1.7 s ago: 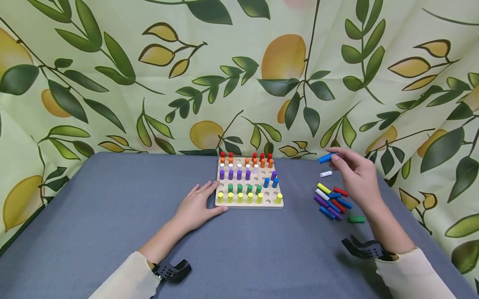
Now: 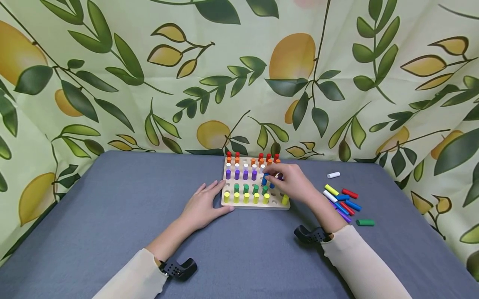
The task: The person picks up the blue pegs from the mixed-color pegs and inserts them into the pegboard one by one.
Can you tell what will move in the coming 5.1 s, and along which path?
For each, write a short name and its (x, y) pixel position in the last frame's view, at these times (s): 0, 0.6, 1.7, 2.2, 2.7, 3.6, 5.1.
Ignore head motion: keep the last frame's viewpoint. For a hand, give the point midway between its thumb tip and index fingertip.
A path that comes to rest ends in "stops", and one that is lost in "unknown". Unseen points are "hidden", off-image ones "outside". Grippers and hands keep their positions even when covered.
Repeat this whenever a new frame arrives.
right hand: (267, 177) (266, 179) (264, 182) (265, 183) (272, 180) (341, 190) (355, 207)

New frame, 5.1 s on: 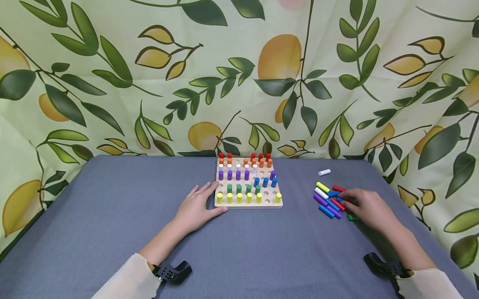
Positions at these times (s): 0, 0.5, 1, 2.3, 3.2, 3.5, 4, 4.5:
blue peg: (343, 200) (343, 200) (334, 188) (270, 166) (247, 156) (248, 156) (250, 161) (249, 167)
right hand: (345, 202) (345, 202) (336, 191) (271, 170) (247, 155) (248, 156) (253, 160) (251, 167)

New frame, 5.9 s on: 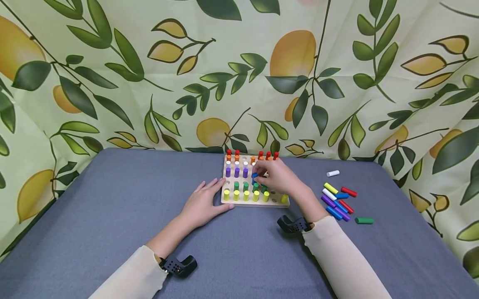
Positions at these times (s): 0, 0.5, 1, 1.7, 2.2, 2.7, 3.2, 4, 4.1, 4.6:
blue peg: (342, 195) (342, 195) (342, 195) (342, 195) (342, 195) (342, 195) (342, 195) (346, 197) (346, 195) (331, 182)
right hand: (256, 180) (256, 182) (260, 177) (306, 175) (336, 182) (346, 192) (349, 198) (353, 202) (354, 200) (338, 186)

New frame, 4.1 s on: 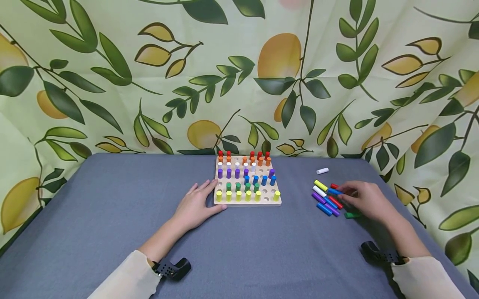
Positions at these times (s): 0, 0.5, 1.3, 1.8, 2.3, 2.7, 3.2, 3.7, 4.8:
blue peg: (334, 192) (319, 179) (280, 173) (254, 173) (255, 175) (257, 171) (254, 172) (241, 173) (236, 177)
right hand: (342, 196) (327, 183) (281, 169) (254, 170) (256, 172) (258, 173) (254, 171) (240, 172) (236, 182)

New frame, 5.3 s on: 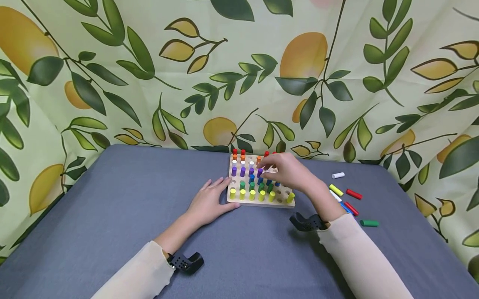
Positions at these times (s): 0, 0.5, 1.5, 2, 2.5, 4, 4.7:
blue peg: (339, 215) (339, 215) (339, 215) (337, 214) (335, 202) (287, 174) (253, 171)
right hand: (262, 174) (321, 182) (342, 218) (340, 219) (339, 200) (290, 172) (254, 168)

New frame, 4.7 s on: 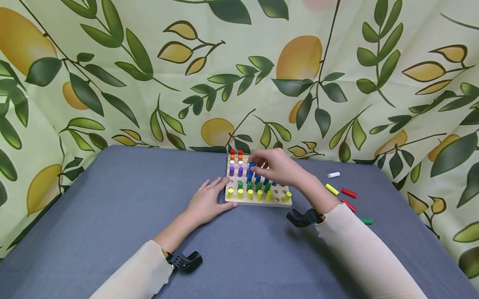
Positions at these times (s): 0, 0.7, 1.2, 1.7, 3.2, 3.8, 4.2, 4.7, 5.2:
blue peg: (251, 171) (241, 174) stops
right hand: (252, 168) (240, 175) (240, 179) (239, 180) (334, 184) (346, 197) (346, 200) (344, 204) (342, 203)

